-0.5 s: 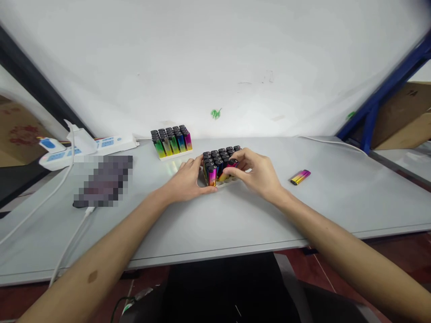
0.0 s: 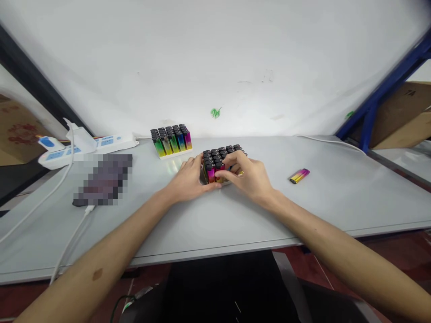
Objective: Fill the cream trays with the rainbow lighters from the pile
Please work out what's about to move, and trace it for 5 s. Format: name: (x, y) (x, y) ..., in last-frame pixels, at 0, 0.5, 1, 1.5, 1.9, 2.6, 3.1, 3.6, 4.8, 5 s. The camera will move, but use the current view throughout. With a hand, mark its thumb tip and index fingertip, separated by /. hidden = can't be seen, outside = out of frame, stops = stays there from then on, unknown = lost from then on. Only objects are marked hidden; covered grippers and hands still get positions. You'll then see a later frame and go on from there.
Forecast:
cream tray of rainbow lighters: (222, 164) (223, 166) (223, 165) (222, 167) (219, 168) (219, 168) (220, 168) (219, 168) (195, 156) (184, 151)
pink and gold lighter: (220, 173) (223, 171) (223, 171) (223, 171) (223, 171) (223, 171) (223, 171) (223, 171) (191, 160) (180, 155)
pink and gold lighter: (299, 176) (299, 176) (275, 164) (270, 159) (274, 159) (276, 162) (274, 163) (247, 168) (198, 158) (187, 153)
left hand: (223, 185)/(212, 162) (222, 181)/(211, 158) (222, 179)/(211, 159) (220, 180)/(208, 162) (217, 182)/(205, 161) (217, 188)/(209, 160) (217, 189)/(209, 159) (217, 188)/(211, 159) (195, 171)/(184, 152) (186, 166)/(170, 147)
right hand: (216, 175)/(223, 166) (244, 163)/(244, 160) (267, 167)/(273, 169) (268, 146)/(260, 161) (270, 145)/(268, 162) (272, 146)/(276, 168) (271, 149)/(269, 168) (249, 164)/(247, 165) (238, 160)/(243, 173) (237, 163)/(246, 174)

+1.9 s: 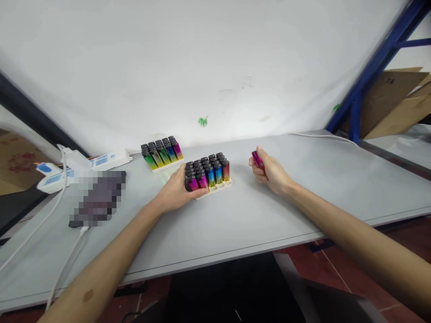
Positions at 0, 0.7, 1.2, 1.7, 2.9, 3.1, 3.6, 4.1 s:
cream tray of rainbow lighters: (208, 175) (208, 175) (209, 175) (209, 175) (186, 166) (174, 162) stops
pink and gold lighter: (201, 180) (201, 180) (201, 180) (201, 180) (180, 171) (170, 166) stops
pink and gold lighter: (259, 161) (262, 164) (260, 165) (232, 173) (189, 167) (178, 163) stops
left hand: (208, 189)/(196, 170) (208, 195)/(200, 167) (208, 196)/(199, 167) (209, 195)/(201, 167) (187, 180)/(176, 162) (179, 176)/(161, 159) (175, 176)/(158, 185) (209, 197)/(208, 180)
right hand: (255, 148)/(256, 164) (258, 149)/(264, 170) (257, 151)/(257, 170) (234, 169)/(235, 170) (226, 165)/(233, 178) (226, 168)/(236, 178) (234, 167)/(236, 162) (231, 173)/(236, 165)

